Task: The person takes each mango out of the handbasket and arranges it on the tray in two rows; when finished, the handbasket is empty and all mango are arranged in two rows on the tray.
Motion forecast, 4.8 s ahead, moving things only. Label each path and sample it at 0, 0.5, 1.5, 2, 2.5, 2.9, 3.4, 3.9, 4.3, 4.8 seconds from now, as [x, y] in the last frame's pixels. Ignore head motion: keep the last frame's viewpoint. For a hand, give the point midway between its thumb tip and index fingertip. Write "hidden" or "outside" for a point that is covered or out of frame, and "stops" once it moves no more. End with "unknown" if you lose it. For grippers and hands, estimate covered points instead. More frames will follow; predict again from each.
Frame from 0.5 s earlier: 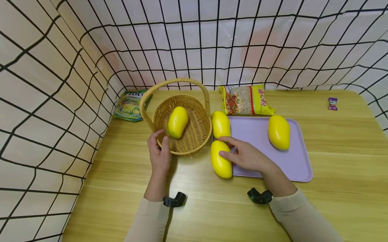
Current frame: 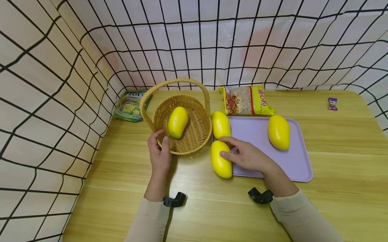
yellow mango: [178, 122] [178, 122] [178, 122] [177, 122] [177, 122] [177, 122] [177, 122] [177, 122] [177, 122] [176, 115]
right hand: [222, 145] [226, 142] [182, 125] [177, 112] [177, 112] [178, 113] [177, 113] [177, 115] [177, 114] [176, 109]

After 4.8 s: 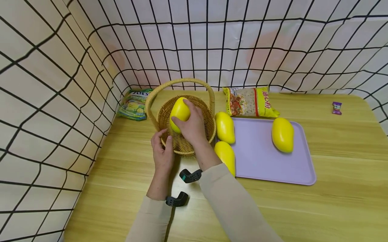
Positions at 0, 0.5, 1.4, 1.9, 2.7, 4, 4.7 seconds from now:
yellow mango: [180, 114] [179, 116] [220, 150] [253, 156] [274, 157] [282, 165] [281, 164]
right hand: [181, 108] [177, 114] [217, 150] [250, 151] [274, 150] [282, 157] [281, 155]

